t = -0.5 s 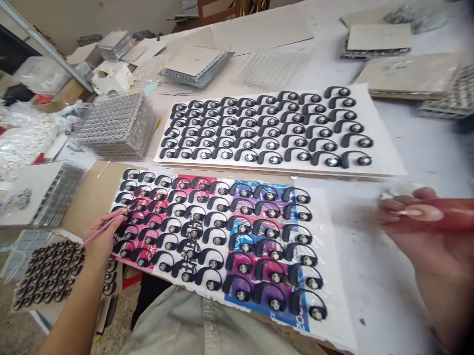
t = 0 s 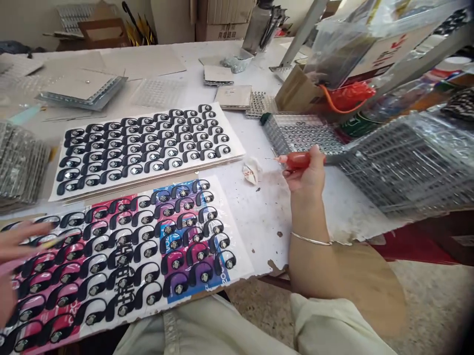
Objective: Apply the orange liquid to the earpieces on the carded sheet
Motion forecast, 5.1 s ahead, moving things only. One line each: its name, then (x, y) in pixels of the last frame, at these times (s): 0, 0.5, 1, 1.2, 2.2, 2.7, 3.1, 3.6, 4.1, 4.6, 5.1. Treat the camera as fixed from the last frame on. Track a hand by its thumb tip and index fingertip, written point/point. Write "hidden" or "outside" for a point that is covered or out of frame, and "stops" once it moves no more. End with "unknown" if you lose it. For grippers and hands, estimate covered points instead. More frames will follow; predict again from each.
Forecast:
orange squeeze bottle: (299, 161) (316, 159) (297, 162) (298, 160) (287, 173) (284, 164) (239, 163) (167, 162) (154, 164) (152, 183) (149, 193)
pink applicator stick: (152, 230) (254, 175) (248, 159) (248, 160) (236, 169) (227, 166) (122, 178) (100, 202) (112, 204) (127, 236) (130, 242)
crumpled stained white tissue: (252, 173) (255, 171) (260, 168) (257, 173) (239, 166) (233, 180) (246, 181) stops
right hand: (317, 144)/(301, 155) (331, 141)/(320, 155) (312, 142)/(304, 156) (312, 143)/(303, 156) (299, 162)/(285, 167) (301, 144)/(280, 158) unknown

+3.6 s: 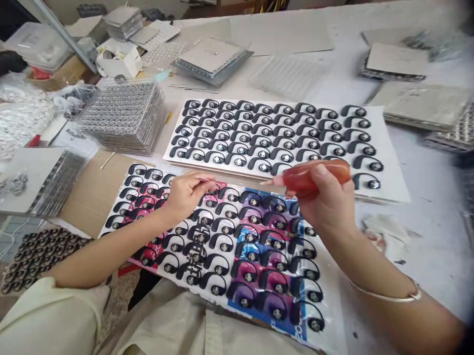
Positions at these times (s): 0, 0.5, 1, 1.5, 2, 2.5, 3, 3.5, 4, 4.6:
orange squeeze bottle: (313, 177) (284, 170) (275, 192) (262, 200) (254, 202) (253, 203) (252, 204) (252, 204) (257, 206) (256, 205)
pink applicator stick: (210, 183) (212, 188) (219, 227) (218, 233) (217, 240) (217, 242) stops
left hand: (216, 182)/(217, 184) (222, 187)/(225, 187) (226, 216)/(232, 212) (226, 217)/(232, 213) (224, 218)/(229, 214) stops
right hand: (313, 165)/(298, 173) (284, 161)/(277, 165) (268, 189)/(266, 183) (252, 200)/(257, 189) (245, 201)/(248, 190) (243, 204)/(246, 193) (241, 205)/(245, 192) (242, 205)/(245, 193) (247, 207)/(251, 195) (245, 206)/(250, 192)

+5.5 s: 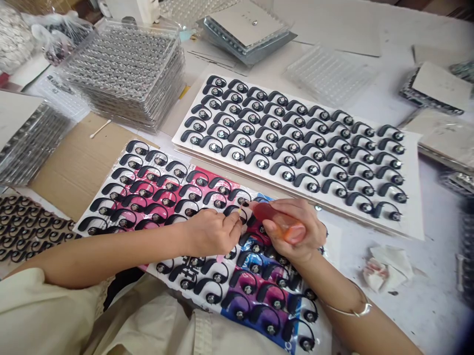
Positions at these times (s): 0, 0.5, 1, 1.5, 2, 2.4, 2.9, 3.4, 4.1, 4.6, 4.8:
pink applicator stick: (221, 252) (221, 253) (220, 250) (218, 245) (216, 243) (217, 237) (217, 229) (219, 217) (220, 215) (220, 212) (220, 208)
left hand: (236, 228)/(239, 222) (234, 227)/(238, 221) (233, 225)/(238, 220) (234, 224)/(238, 220) (232, 223)/(238, 219) (228, 220)/(238, 217) (226, 215)/(235, 214) (231, 212)/(238, 213) stops

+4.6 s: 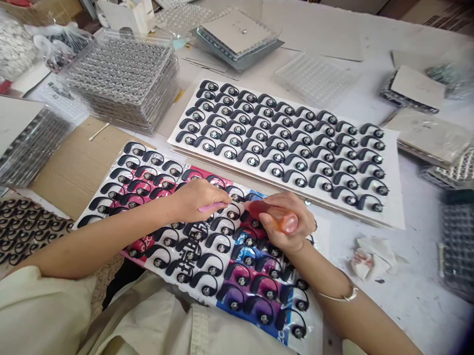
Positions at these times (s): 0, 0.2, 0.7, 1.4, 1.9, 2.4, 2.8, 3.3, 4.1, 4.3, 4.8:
orange squeeze bottle: (273, 216) (271, 216) (270, 217) (265, 220) (266, 221) (383, 185) (375, 233) (396, 258) (336, 229) (307, 232) (297, 232)
pink applicator stick: (214, 207) (214, 204) (213, 199) (214, 197) (214, 197) (214, 208) (225, 227) (229, 244) (237, 258) (239, 261) (237, 264)
left hand: (224, 205)/(231, 207) (224, 204)/(231, 205) (225, 202)/(232, 203) (224, 201)/(231, 202) (224, 202)/(231, 202) (228, 206)/(233, 208) (239, 219)/(249, 221) (246, 234)/(255, 234) (250, 237)/(254, 232) stops
right hand: (258, 213)/(264, 203) (257, 214)/(264, 203) (256, 215)/(262, 204) (248, 220)/(257, 206) (249, 219)/(258, 208) (425, 163)/(381, 185) (395, 227)/(364, 226) (442, 253)/(386, 250) (329, 220)/(329, 206) (288, 226)/(298, 218) (279, 226)/(291, 216)

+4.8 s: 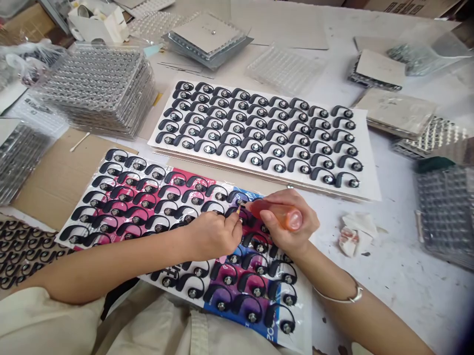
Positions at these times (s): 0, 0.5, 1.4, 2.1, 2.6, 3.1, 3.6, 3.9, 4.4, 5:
orange squeeze bottle: (275, 214) (273, 215) (274, 215) (279, 216) (277, 218) (277, 218) (280, 219) stops
pink applicator stick: (224, 254) (224, 255) (224, 255) (223, 254) (223, 254) (223, 254) (222, 250) (219, 247) (217, 242) (215, 239)
left hand: (235, 228)/(238, 223) (235, 228)/(238, 222) (235, 229)/(238, 222) (233, 227)/(237, 222) (232, 227)/(236, 222) (232, 226)/(237, 222) (231, 226)/(235, 222) (227, 224)/(235, 220) (225, 222)/(234, 219) (223, 222)/(234, 219)

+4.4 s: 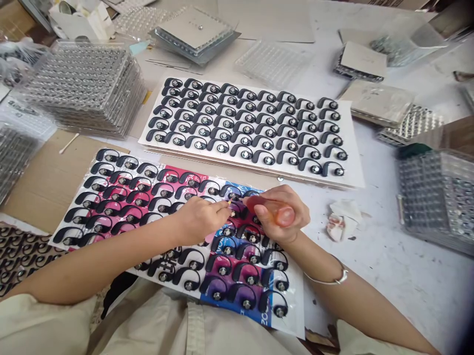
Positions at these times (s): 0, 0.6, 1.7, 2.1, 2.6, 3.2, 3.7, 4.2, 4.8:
orange squeeze bottle: (270, 209) (271, 210) (268, 212) (266, 212) (263, 214) (289, 201) (310, 218) (277, 228) (263, 226)
pink applicator stick: (210, 235) (209, 232) (209, 204) (209, 200) (208, 198) (209, 202) (222, 236) (223, 230) (217, 248)
left hand: (218, 215)/(227, 212) (216, 215)/(227, 212) (219, 203)/(226, 203) (219, 202)/(226, 202) (219, 201)/(226, 201) (219, 203)/(226, 202) (221, 237)/(231, 233) (222, 242)/(228, 235) (219, 241)/(225, 235)
right hand: (253, 205)/(262, 197) (253, 206)/(261, 199) (251, 208)/(260, 199) (250, 210)/(258, 200) (246, 213)/(254, 201) (289, 190)/(288, 191) (303, 212)/(298, 204) (263, 226)/(270, 214) (249, 225)/(257, 213)

